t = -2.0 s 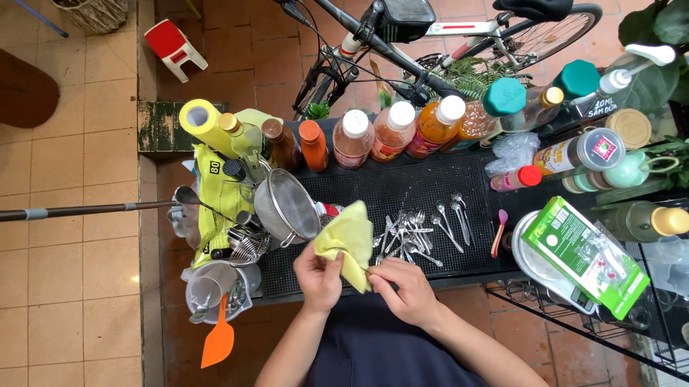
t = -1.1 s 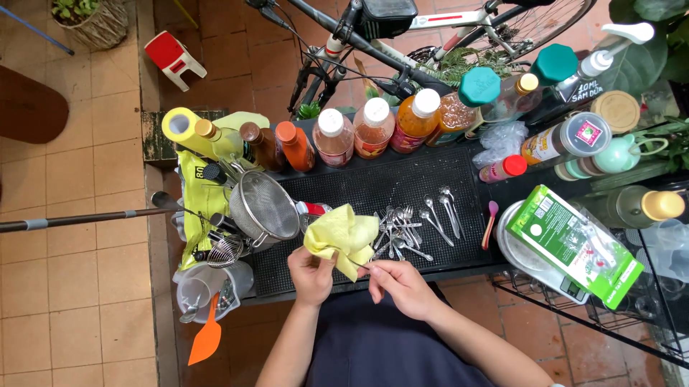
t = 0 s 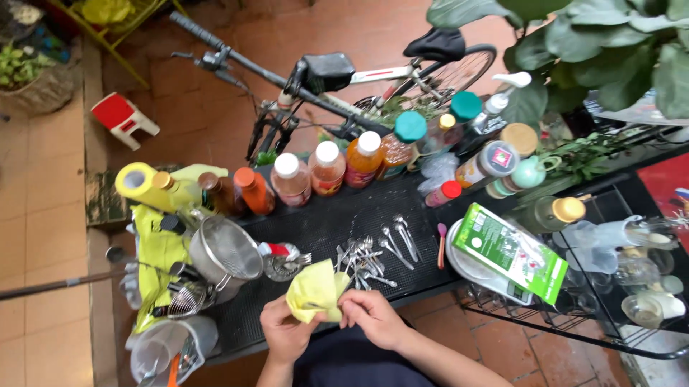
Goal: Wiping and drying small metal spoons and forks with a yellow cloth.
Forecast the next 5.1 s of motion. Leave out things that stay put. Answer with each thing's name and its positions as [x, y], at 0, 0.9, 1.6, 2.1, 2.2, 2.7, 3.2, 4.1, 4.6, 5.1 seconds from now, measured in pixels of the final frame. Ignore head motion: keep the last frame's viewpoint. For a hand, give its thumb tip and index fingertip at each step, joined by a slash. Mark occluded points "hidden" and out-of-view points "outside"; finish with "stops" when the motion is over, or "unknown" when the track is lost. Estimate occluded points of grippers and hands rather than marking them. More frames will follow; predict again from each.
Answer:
yellow cloth: [318, 291] [306, 267] [352, 297] [358, 296] [361, 291] [365, 276] [357, 256] [330, 278] [314, 284] [307, 287]
small metal spoon: [328, 299] [323, 291] [353, 277] [375, 268] [384, 261] [374, 276] hidden hidden hidden hidden
left hand: [326, 313]/[317, 301] [301, 277]/[299, 270] [357, 307]/[353, 301] [367, 309]/[360, 305] [362, 306]/[363, 298] [356, 278]/[356, 285] [340, 270]/[348, 277] [321, 294]/[329, 291] [310, 303]/[316, 299] [278, 306]/[291, 280]
right hand: [344, 304]/[338, 312] [340, 302]/[345, 307] [367, 275]/[368, 284] [370, 276]/[368, 283] [380, 263]/[375, 272] [387, 267]/[380, 269] [363, 296]/[355, 303] [338, 303]/[336, 312] [336, 301]/[325, 305] [332, 305]/[327, 304]

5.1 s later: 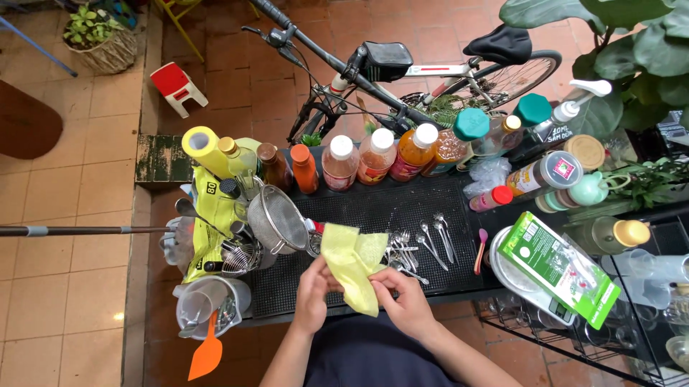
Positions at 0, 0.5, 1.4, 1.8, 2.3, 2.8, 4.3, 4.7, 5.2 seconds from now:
yellow cloth: [354, 262] [381, 267] [390, 266] [389, 271] [412, 286] [404, 285] [334, 285] [369, 266] [423, 250]
small metal spoon: hidden [358, 248] [355, 247] [392, 248] [437, 249] hidden hidden hidden hidden
small metal fork: hidden hidden hidden hidden hidden hidden [378, 248] [385, 263] [419, 249]
left hand: [328, 276]/[340, 254] [372, 271]/[379, 272] [377, 266]/[382, 268] [377, 270]/[378, 270] [405, 277]/[404, 276] [398, 280]/[399, 278] [316, 286]/[325, 284] [350, 281]/[363, 270] [406, 251]/[411, 240]
right hand: [375, 284]/[370, 282] [382, 287]/[383, 287] [382, 286]/[379, 290] [404, 266]/[396, 259] [452, 237]/[443, 233] [427, 247]/[424, 241] [406, 238]/[400, 237] [392, 259]/[385, 258] [439, 272]/[437, 264]

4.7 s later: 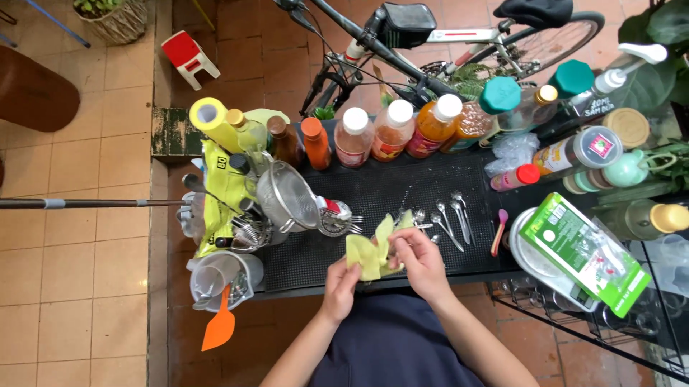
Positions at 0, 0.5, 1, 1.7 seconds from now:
yellow cloth: [375, 249] [432, 236] [446, 230] [401, 206]
small metal fork: [392, 247] [428, 234] [442, 220] hidden
left hand: [355, 265]/[369, 254] [414, 236]/[419, 225] [428, 240]/[434, 226] [377, 229]/[381, 210]
right hand: [399, 243]/[392, 242] [447, 259]/[446, 251] [449, 255]/[451, 236] [442, 237]/[440, 235]

